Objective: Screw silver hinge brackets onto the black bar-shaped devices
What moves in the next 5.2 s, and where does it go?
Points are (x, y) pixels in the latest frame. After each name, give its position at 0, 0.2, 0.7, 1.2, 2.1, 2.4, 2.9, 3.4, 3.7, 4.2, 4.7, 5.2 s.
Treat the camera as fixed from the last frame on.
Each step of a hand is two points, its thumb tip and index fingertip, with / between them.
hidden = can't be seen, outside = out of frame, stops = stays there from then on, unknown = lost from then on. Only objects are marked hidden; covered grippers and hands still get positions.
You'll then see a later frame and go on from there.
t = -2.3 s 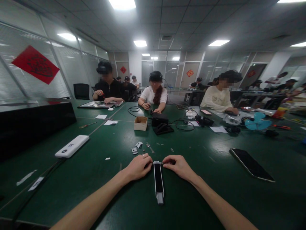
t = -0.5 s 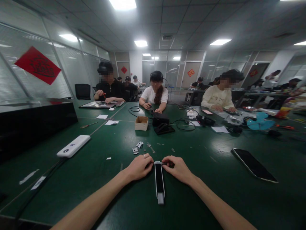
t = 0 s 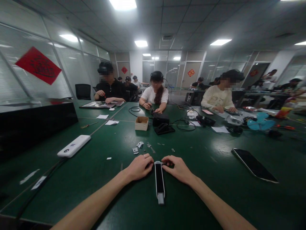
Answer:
left hand: (152, 165)/(153, 165) (152, 165)/(153, 165) (152, 165)/(153, 165) (152, 165)/(153, 165) (152, 165)/(153, 165) (151, 165)/(153, 165) (152, 165)/(153, 165) (152, 165)/(153, 165) (149, 156)/(150, 152) (144, 155)/(147, 151) (138, 155)/(140, 156) (140, 157)/(142, 157)
right hand: (163, 167)/(161, 163) (163, 166)/(161, 163) (163, 166)/(161, 164) (166, 160)/(164, 158) (166, 160)/(165, 161) (166, 163)/(165, 164) (164, 165)/(163, 164) stops

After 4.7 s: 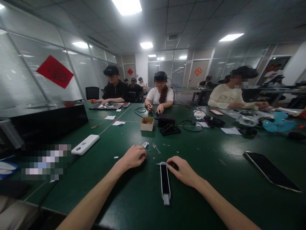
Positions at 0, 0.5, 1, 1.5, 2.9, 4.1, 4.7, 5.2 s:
black bar-shaped device with silver frame: (165, 181) (165, 181) (165, 182) (165, 182) (166, 181) (166, 181) (173, 182) (173, 183)
left hand: (143, 155)/(145, 156) (146, 157)/(148, 157) (152, 160)/(152, 161) (152, 163)/(153, 162) (156, 165)/(157, 161) (156, 165)/(159, 165) (157, 169)/(159, 170) (157, 169)/(157, 169)

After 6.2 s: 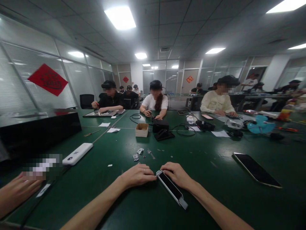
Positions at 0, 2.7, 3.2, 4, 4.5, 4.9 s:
black bar-shaped device with silver frame: (171, 188) (159, 189) stops
left hand: (152, 178)/(157, 180) (153, 173)/(152, 171) (149, 161)/(156, 157) (152, 163)/(155, 158) (147, 167)/(148, 168) (145, 173)/(146, 173)
right hand: (163, 170)/(160, 173) (187, 205)/(172, 202) (164, 170)/(160, 169) stops

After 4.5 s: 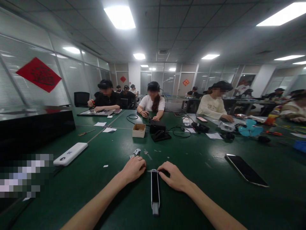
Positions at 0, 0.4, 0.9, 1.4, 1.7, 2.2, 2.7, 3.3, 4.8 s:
left hand: (144, 168)/(145, 169) (142, 174)/(143, 174) (140, 172)/(142, 172) (143, 174)/(143, 173) (143, 174)/(143, 173) (144, 173)/(145, 172) (146, 171)/(148, 172) (146, 171)/(149, 172) (147, 168)/(150, 171)

